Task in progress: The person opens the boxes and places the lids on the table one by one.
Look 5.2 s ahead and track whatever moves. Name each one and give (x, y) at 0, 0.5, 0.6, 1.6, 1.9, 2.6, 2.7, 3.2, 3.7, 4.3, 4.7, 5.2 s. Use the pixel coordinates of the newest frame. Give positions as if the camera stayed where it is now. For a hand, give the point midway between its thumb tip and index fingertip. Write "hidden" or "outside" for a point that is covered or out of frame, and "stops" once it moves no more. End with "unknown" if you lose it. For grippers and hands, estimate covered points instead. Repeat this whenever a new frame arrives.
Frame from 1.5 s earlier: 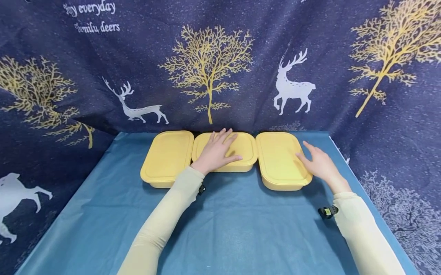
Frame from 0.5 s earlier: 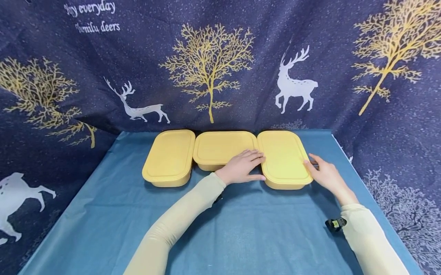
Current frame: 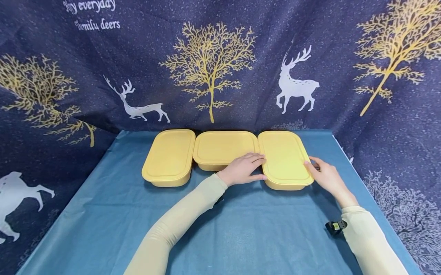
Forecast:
yellow plastic box: (284, 167) (284, 167) (285, 167) (287, 168) (287, 168) (288, 167) (289, 167) (292, 168) stops
yellow plastic lid: (285, 157) (286, 157) (286, 157) (289, 157) (289, 157) (291, 157) (291, 157) (294, 159) stops
left hand: (266, 170) (268, 171) (269, 172) (273, 162) (271, 161) (274, 165) (275, 166) (279, 171) (282, 174) (276, 164) stops
right hand: (308, 160) (308, 160) (309, 160) (314, 162) (313, 168) (317, 168) (317, 167) (323, 162) (325, 162) (328, 160) (328, 164) (327, 164)

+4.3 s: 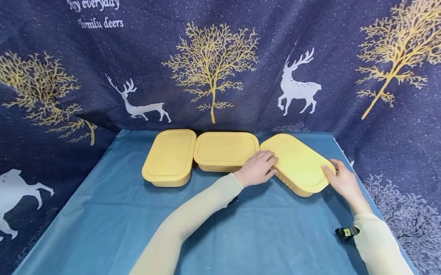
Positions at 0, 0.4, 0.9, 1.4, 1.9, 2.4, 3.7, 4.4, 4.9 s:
left hand: (277, 166) (275, 164) (276, 164) (276, 166) (278, 167) (279, 171) (284, 182) (285, 181) (281, 179)

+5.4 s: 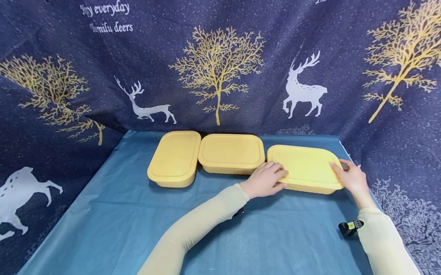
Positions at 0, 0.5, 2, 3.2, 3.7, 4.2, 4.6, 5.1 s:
yellow plastic box: (305, 173) (305, 170) (306, 166) stops
left hand: (288, 180) (290, 178) (292, 173) (286, 166) (279, 164) stops
right hand: (339, 161) (339, 158) (340, 157) (346, 152) (341, 146) (336, 143) (333, 143) (324, 150)

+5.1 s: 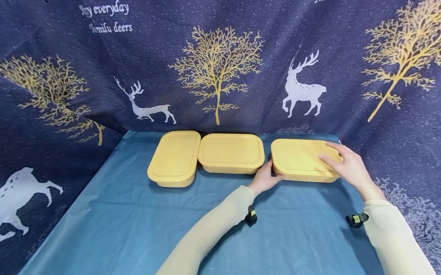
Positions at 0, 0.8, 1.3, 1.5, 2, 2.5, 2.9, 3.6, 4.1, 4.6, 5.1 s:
right hand: (323, 149) (304, 167) (301, 169) (301, 169) (301, 169) (302, 167) stops

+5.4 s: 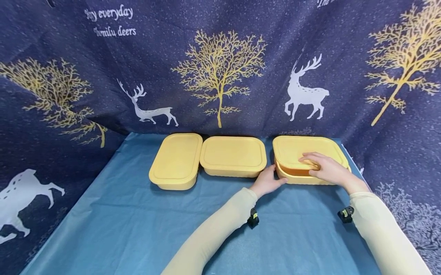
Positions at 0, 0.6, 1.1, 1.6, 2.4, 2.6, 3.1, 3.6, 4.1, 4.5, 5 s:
left hand: (282, 171) (282, 171) (282, 171) (282, 171) (284, 168) (289, 165) (288, 156) (293, 159) (293, 160) stops
right hand: (305, 167) (305, 165) (304, 164) (308, 161) (317, 163) unknown

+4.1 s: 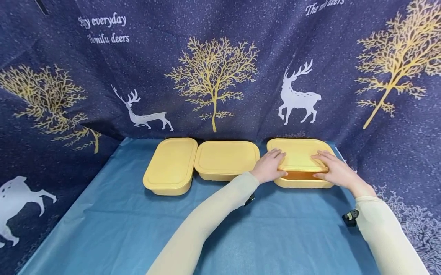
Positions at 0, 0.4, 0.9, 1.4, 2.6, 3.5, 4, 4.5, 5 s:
yellow plastic lid: (301, 154) (302, 155) (302, 155) (302, 154) (303, 153) (306, 150) (310, 146) (315, 142) (321, 138)
left hand: (287, 163) (287, 165) (288, 167) (287, 165) (282, 157) (284, 152) (287, 148) (291, 143) (294, 136)
right hand: (313, 167) (312, 166) (313, 165) (315, 164) (321, 160) (324, 155) (330, 149) (338, 140) (347, 133)

